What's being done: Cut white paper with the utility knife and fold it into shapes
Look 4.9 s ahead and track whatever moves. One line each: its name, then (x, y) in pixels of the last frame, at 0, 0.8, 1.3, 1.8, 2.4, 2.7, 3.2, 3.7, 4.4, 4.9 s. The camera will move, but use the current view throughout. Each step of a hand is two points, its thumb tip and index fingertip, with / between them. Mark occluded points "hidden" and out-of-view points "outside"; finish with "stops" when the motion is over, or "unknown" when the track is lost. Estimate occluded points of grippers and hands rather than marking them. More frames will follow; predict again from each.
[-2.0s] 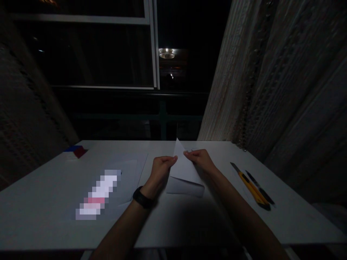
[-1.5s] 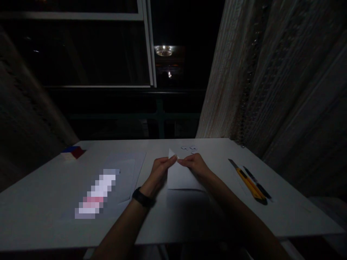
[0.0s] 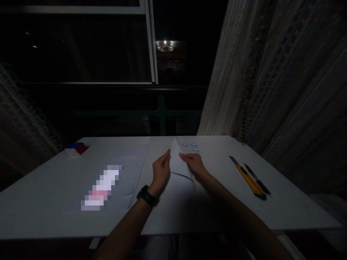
folded white paper sheet: (180, 166) (179, 166) (178, 166) (177, 165) (176, 165) (176, 165) (175, 165) (175, 171) (168, 177) (165, 178)
left hand: (171, 157)/(171, 150) (172, 156)/(169, 149) (170, 155)/(168, 149) (169, 154)/(168, 148) (168, 153)/(167, 148) (169, 153)/(169, 151) (168, 153)/(168, 153) (170, 153)/(172, 155) (163, 150)/(164, 153) (156, 148)/(157, 151)
right hand: (180, 155)/(180, 161) (180, 155)/(178, 162) (179, 155)/(179, 163) (179, 157)/(180, 165) (178, 158)/(181, 166) (179, 157)/(182, 165) (179, 159)/(182, 166) (179, 165)/(181, 170) (175, 173)/(179, 178) (181, 178)/(184, 182)

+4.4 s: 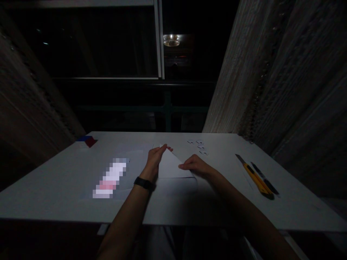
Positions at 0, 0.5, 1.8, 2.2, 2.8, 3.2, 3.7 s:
folded white paper sheet: (173, 171) (170, 173) (185, 186) (185, 188) (187, 187) stops
left hand: (168, 146)/(170, 148) (162, 143)/(162, 146) unknown
right hand: (181, 168)/(184, 173) (186, 173)/(189, 177) (191, 185)/(192, 185) (190, 185)/(191, 184) (195, 184)/(195, 184) (198, 180)/(199, 180) (191, 178)/(189, 178)

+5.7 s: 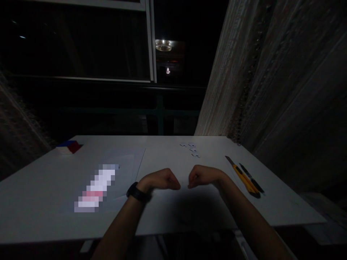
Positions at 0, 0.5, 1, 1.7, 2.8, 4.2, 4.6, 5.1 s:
folded white paper sheet: (187, 193) (187, 194) (195, 193) (198, 190) (192, 192) (188, 195) (184, 170) (181, 162)
right hand: (190, 190)/(191, 189) (190, 190)/(189, 190) (207, 182)/(209, 183) (209, 179)/(213, 181) (213, 180)/(213, 183) (187, 185)/(190, 184) (209, 146)/(203, 152) (185, 164)/(185, 163)

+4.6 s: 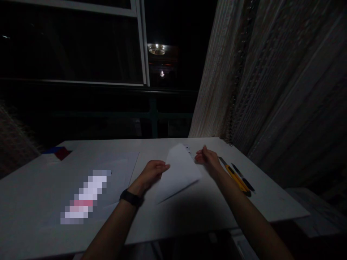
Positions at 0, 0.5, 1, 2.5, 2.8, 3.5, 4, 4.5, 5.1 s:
folded white paper sheet: (178, 173) (175, 165) (177, 171) (173, 168) (164, 169) (170, 165) (171, 166) stops
left hand: (170, 167)/(167, 171) (166, 160)/(166, 163) (168, 169)/(166, 172) (168, 164)/(171, 167) (163, 159)/(161, 163) (168, 164)/(169, 162) (168, 165)/(169, 164) stops
right hand: (202, 148)/(196, 154) (179, 167)/(179, 165) (183, 172)/(180, 167) (186, 171)/(177, 162) (176, 181)/(170, 163) (175, 159)/(174, 158) (174, 161)/(172, 160) (175, 161)/(174, 160) (178, 158)/(177, 158)

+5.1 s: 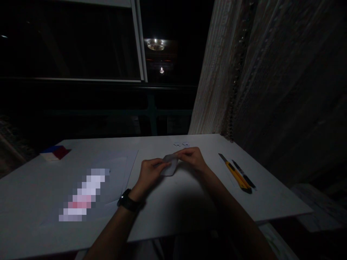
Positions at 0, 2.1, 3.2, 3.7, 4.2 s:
folded white paper sheet: (170, 165) (168, 181) (164, 180) (161, 180) (159, 175)
left hand: (169, 163)/(169, 164) (167, 161)/(164, 170) unknown
right hand: (176, 156)/(175, 156) (169, 163)/(168, 167) (166, 163)/(167, 170) unknown

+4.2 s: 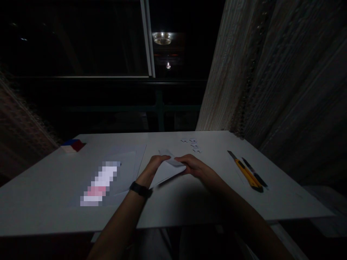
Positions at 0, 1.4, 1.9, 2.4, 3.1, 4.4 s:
folded white paper sheet: (167, 169) (163, 167) (164, 166) (173, 161) (176, 157) (172, 166)
left hand: (170, 156)/(169, 160) (166, 155)/(166, 157) (167, 155)/(167, 157) (176, 159)/(174, 162) (171, 156)/(176, 154) (173, 154)/(170, 162)
right hand: (174, 160)/(176, 165) (173, 163)/(178, 169) (175, 163)/(181, 170) (177, 156)/(178, 157) (181, 154)/(180, 155) (178, 151)/(182, 160)

